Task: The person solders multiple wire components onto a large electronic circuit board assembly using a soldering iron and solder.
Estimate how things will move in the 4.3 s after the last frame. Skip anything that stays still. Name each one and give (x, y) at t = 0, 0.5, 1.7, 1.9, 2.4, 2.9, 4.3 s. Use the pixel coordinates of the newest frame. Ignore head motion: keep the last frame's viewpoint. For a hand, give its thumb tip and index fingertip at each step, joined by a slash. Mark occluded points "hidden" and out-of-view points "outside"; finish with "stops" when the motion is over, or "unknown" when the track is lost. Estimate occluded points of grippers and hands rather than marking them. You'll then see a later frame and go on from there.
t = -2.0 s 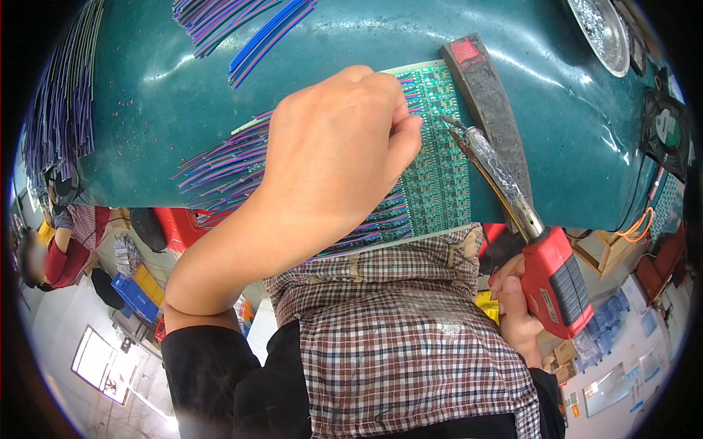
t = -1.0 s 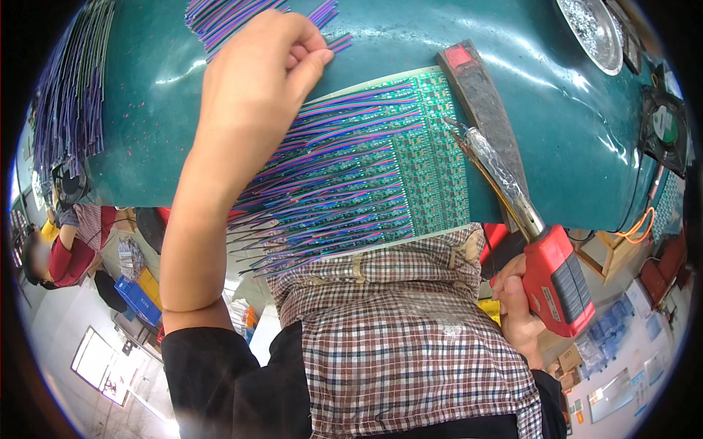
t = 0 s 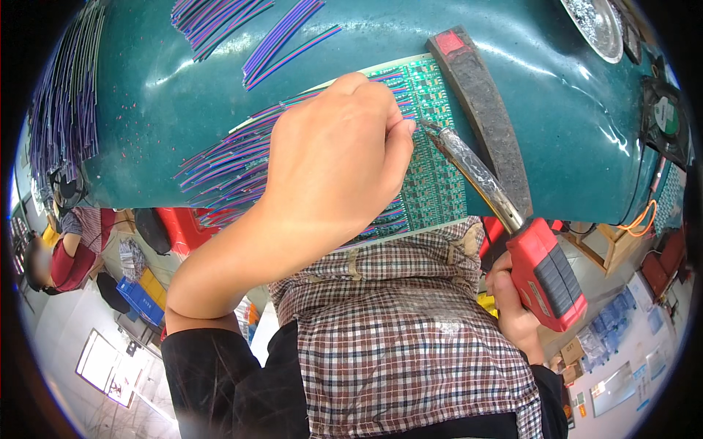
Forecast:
red soldering gun: (526, 241) (527, 243) (530, 247) (528, 248) (542, 249) (545, 249) (526, 247)
multicolored ribbon wire: (414, 121) hidden hidden hidden hidden (354, 128) (354, 128)
multicolored ribbon wire: (292, 54) (292, 54) (292, 54) (292, 54) (292, 54) (333, 37) (414, 130)
left hand: (401, 123)/(379, 130) (403, 122)/(378, 128) (401, 123)/(380, 127) (402, 124)/(379, 126) (403, 124)/(379, 127) (311, 45)/(299, 35) (400, 132)/(378, 138)
right hand: (481, 282)/(491, 263) (482, 284)/(493, 265) (482, 288)/(495, 271) (482, 287)/(492, 269) (497, 279)/(509, 270) (501, 278)/(508, 270) (482, 286)/(491, 268)

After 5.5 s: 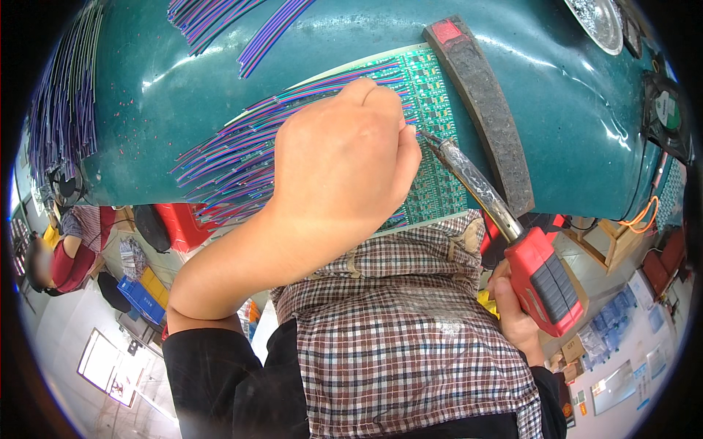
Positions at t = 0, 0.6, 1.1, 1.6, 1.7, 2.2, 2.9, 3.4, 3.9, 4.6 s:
red soldering gun: (524, 249) (527, 252) (539, 252) (539, 249) (538, 249) (536, 245) (534, 245) (545, 245) (533, 247) (525, 249)
multicolored ribbon wire: hidden hidden hidden hidden hidden hidden (290, 44) (276, 47) (383, 145) (416, 132)
right hand: (482, 288)/(491, 270) (484, 288)/(494, 270) (500, 281)/(507, 276) (498, 277)/(506, 270) (492, 279)/(498, 270) (491, 277)/(498, 268) (492, 274)/(498, 267) (504, 274)/(509, 270) (484, 285)/(495, 268) (482, 289)/(491, 267)

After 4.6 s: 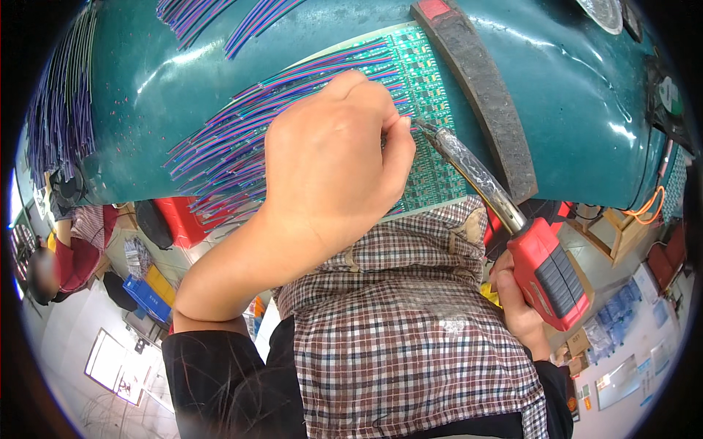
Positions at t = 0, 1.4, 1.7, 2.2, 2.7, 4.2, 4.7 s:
red soldering gun: (528, 241) (528, 248) (533, 250) (532, 250) (538, 250) (537, 248) (669, 248)
right hand: (484, 283)/(493, 260) (485, 286)/(495, 266) (492, 283)/(497, 270) (488, 284)/(497, 264) (507, 278)/(506, 273) (489, 283)/(499, 268) (614, 256)/(615, 233)

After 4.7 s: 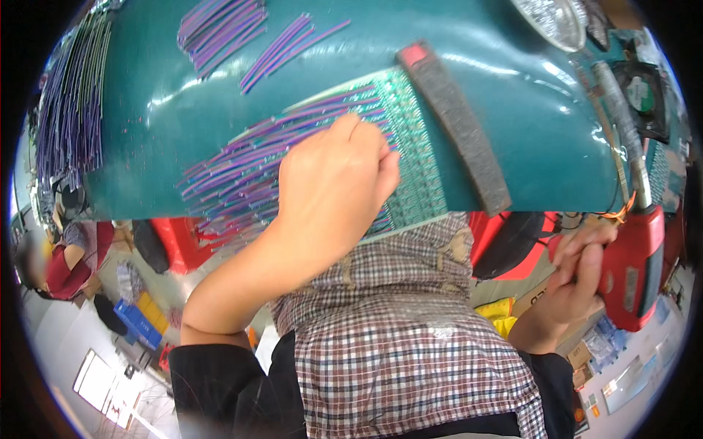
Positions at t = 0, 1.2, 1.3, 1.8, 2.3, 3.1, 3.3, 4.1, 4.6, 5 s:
red soldering gun: (639, 228) (600, 229) (594, 234) (527, 265) (506, 255) (509, 257) (519, 260) (513, 260) stops
multicolored ribbon wire: hidden hidden (324, 2) (372, 175) (376, 169) (399, 157) stops
left hand: (387, 157)/(370, 157) (320, 9)/(303, 12) (319, 22)/(301, 21) (387, 169)/(370, 170) (389, 159)/(370, 169) stops
right hand: (586, 248)/(584, 228) (556, 254)/(565, 233) (546, 260)/(556, 238) (485, 294)/(487, 283) (471, 293)/(478, 273) stops

